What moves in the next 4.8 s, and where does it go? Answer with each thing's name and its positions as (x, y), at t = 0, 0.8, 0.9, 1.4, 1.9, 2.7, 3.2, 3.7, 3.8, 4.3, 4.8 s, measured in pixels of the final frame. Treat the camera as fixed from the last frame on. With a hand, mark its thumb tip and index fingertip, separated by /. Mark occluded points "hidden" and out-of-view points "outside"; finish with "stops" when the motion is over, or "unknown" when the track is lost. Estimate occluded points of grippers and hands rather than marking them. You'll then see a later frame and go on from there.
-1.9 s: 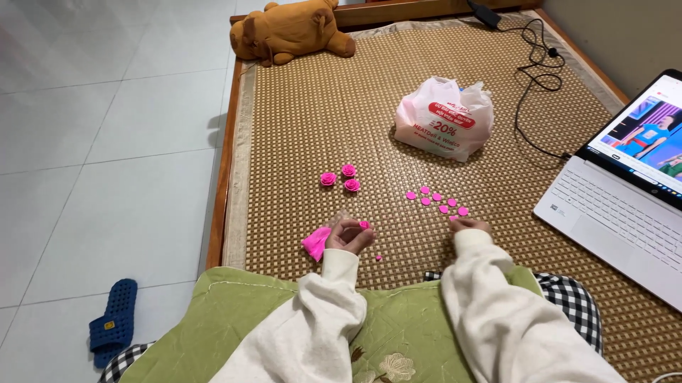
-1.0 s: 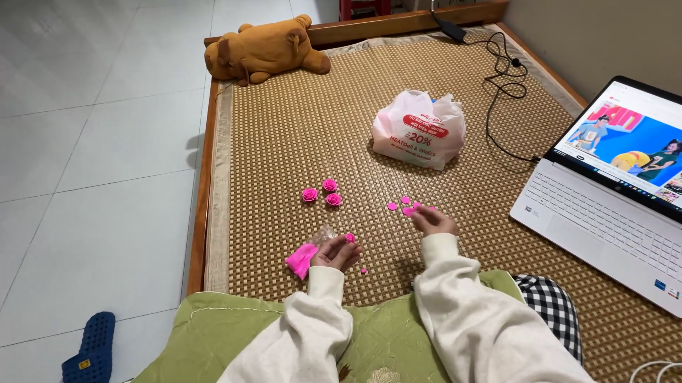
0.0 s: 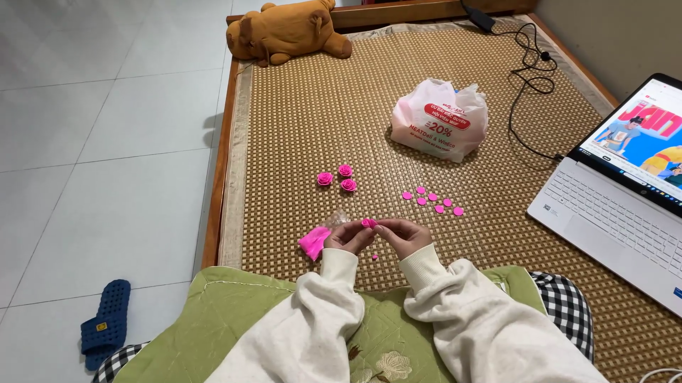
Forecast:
pink clay petal disc: (458, 211) (458, 211) (458, 211) (458, 211) (458, 211) (458, 211) (462, 207) (450, 200) (446, 202) (369, 231) (369, 228)
right hand: (373, 224)/(376, 219) (376, 230)/(373, 219) (376, 227)/(377, 217) (376, 237)/(373, 228) (379, 240)/(373, 228) (471, 217)/(476, 215) (460, 215)/(462, 209) (449, 206)/(454, 203) (443, 204)/(449, 201) (380, 224)/(382, 217) (377, 223)/(380, 218)

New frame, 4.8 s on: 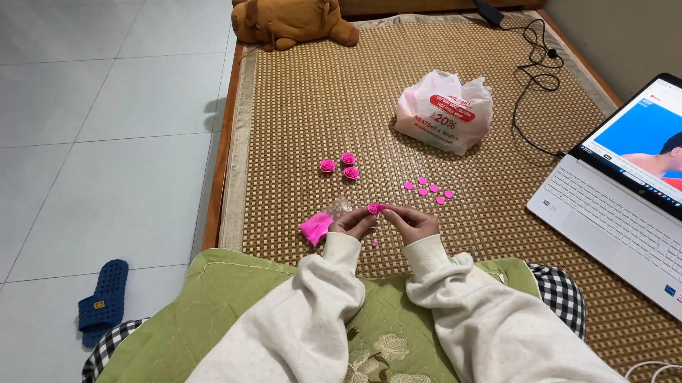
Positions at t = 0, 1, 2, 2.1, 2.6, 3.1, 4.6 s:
pink clay petal disc: (440, 200) (440, 200) (440, 200) (440, 200) (439, 196) (395, 211) (393, 208)
right hand: (383, 209)/(386, 204) (383, 220)/(380, 210) (442, 208)/(446, 207) (442, 208)/(445, 206) (438, 201)/(443, 196) (395, 211)/(396, 202) (397, 209)/(398, 209)

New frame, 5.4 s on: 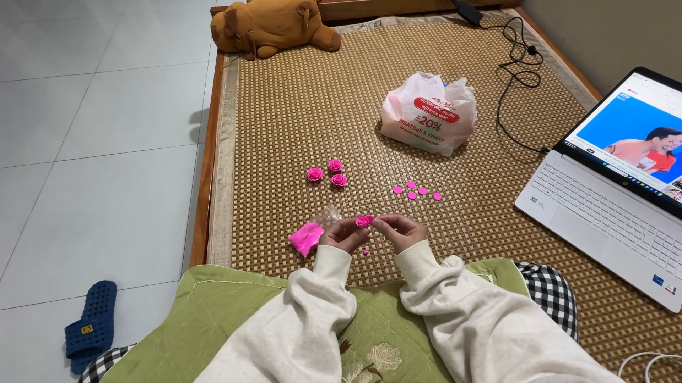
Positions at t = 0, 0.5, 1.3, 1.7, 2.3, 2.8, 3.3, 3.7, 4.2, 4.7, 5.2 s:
pink clay rose: (362, 221) (362, 221) (361, 222) (359, 221) (370, 231) (378, 237) (376, 235) (375, 233) (364, 222) (371, 226) (373, 229)
pink clay petal disc: (438, 196) (438, 196) (438, 196) (438, 196) (438, 196) (438, 196) (438, 196) (440, 194) (381, 211) (386, 226) hidden
left hand: (369, 230)/(361, 217) (368, 229)/(359, 218) (369, 231)/(361, 216) (369, 229)/(359, 217) (378, 237)/(370, 222) (382, 248)/(377, 232) (379, 245)/(374, 230) (379, 241)/(374, 228) (375, 231)/(362, 219) (381, 236)/(368, 223) (384, 237)/(374, 220)
right hand: (370, 220)/(374, 219) (369, 220)/(372, 219) (368, 225)/(368, 214) (368, 230)/(367, 223) (388, 216)/(378, 210) (378, 225)/(376, 217) (450, 200)/(451, 195) (444, 201)/(444, 196) (376, 219)/(380, 214) (382, 229)/(383, 224) (379, 229)/(380, 223)

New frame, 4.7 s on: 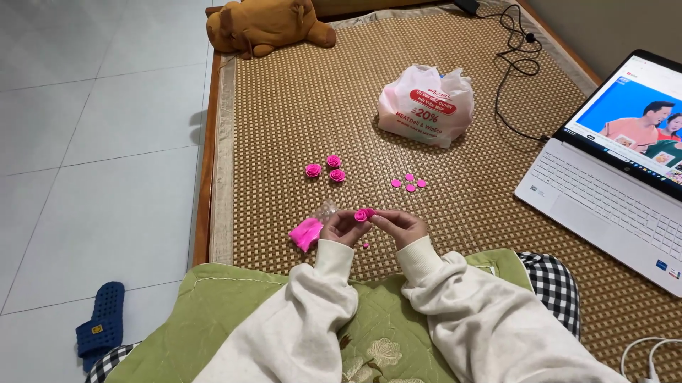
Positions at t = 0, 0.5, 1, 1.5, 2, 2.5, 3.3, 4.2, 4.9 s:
pink clay petal disc: (421, 183) (421, 183) (421, 183) (421, 183) (417, 184) (419, 182) (369, 213) (364, 215) (362, 218)
right hand: (371, 216)/(373, 212) (368, 217)/(370, 212) (376, 219)/(369, 214) (383, 206)/(371, 203) (421, 184)/(422, 180) (417, 182)/(422, 184) (374, 215)/(377, 216) (363, 220)/(366, 216) (363, 223)/(365, 219)

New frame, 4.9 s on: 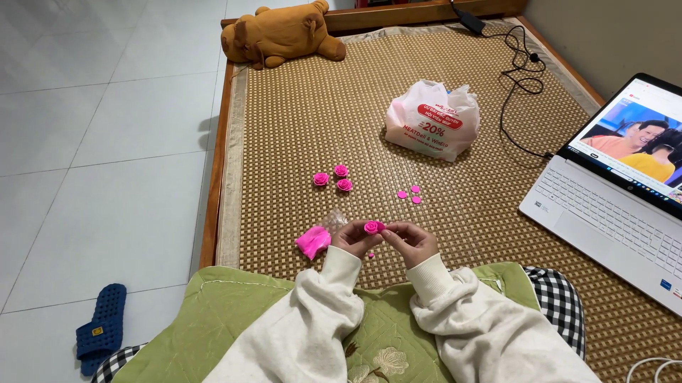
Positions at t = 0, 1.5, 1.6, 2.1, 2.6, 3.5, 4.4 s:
pink clay petal disc: (417, 200) (417, 200) (418, 201) (405, 194) (384, 226) hidden hidden
left hand: (385, 238)/(374, 222) (371, 237)/(365, 225) (370, 235)/(365, 224) (374, 231)/(363, 217) (379, 238)/(370, 223) stops
right hand: (381, 231)/(383, 228) (420, 207)/(426, 206) (419, 205)/(421, 203) (406, 198)/(413, 197) (384, 228)/(389, 227) (385, 231)/(385, 226) (414, 205)/(419, 202)

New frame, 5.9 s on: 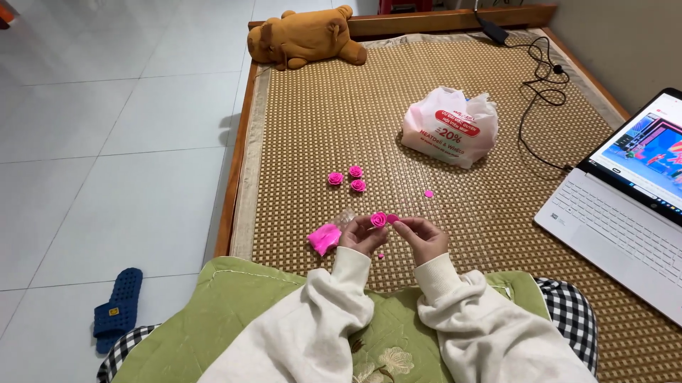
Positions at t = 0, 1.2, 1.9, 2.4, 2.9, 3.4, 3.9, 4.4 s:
pink clay rose: (378, 220) (380, 221) (389, 225) (389, 230) (391, 238) (380, 240) (378, 242) (377, 245)
left hand: (387, 231)/(375, 219) (386, 231)/(373, 221) (383, 235)/(382, 218) (378, 230)/(382, 220) (381, 239)/(386, 227) (375, 248)/(376, 235) (374, 251)/(376, 239) (372, 254)/(373, 241)
right hand: (391, 220)/(396, 219) (388, 227)/(386, 225) (408, 223)/(402, 222) (403, 221)/(399, 220) (418, 207)/(411, 212) (440, 202)/(444, 202) (438, 199)/(440, 199) (433, 198)/(435, 198)

